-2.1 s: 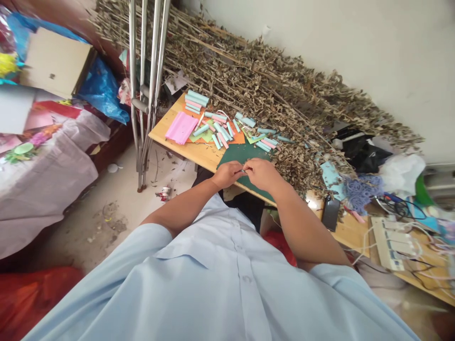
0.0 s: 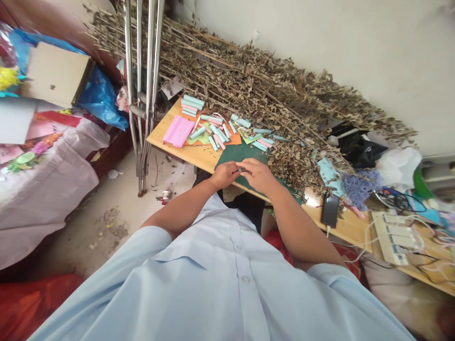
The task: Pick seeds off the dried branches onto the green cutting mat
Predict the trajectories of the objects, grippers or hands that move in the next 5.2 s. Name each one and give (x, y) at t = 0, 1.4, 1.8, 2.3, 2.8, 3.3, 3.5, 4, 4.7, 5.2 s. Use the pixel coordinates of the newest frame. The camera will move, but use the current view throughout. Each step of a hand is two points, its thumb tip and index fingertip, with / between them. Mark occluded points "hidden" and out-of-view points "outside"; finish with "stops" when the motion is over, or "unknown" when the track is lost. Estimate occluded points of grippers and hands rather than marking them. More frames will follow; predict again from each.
right hand: (244, 173)/(235, 165) (245, 171)/(239, 172) (245, 170)/(241, 168) (246, 170)/(241, 164) (250, 166)/(248, 160) (246, 172)/(242, 168) (245, 174)/(239, 169) (254, 165)/(251, 159) (246, 165)/(244, 162) (244, 172)/(243, 171)

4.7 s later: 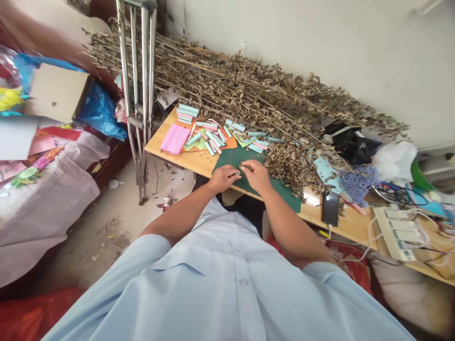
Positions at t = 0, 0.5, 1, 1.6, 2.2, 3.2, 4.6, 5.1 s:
right hand: (243, 168)/(241, 165) (241, 175)/(240, 174) (242, 175)/(239, 174) (242, 174)/(240, 176) (242, 174)/(239, 175) (243, 173)/(237, 166) (247, 173)/(242, 170) (243, 175)/(240, 170)

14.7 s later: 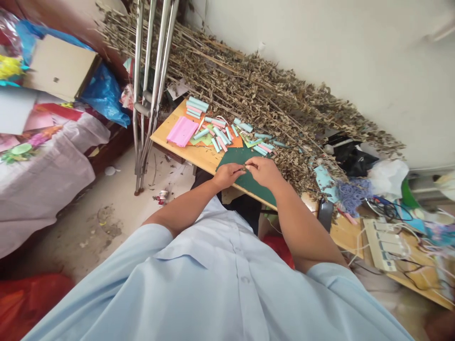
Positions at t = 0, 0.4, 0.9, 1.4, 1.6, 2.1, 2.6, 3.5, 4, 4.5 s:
right hand: (248, 167)/(244, 167) (248, 169)/(244, 171) (245, 171)/(243, 169) (249, 169)/(243, 168) (247, 169)/(243, 170) (247, 172)/(242, 171) (246, 171)/(244, 169) (242, 175)/(238, 173) (250, 169)/(249, 165) (246, 171)/(243, 168)

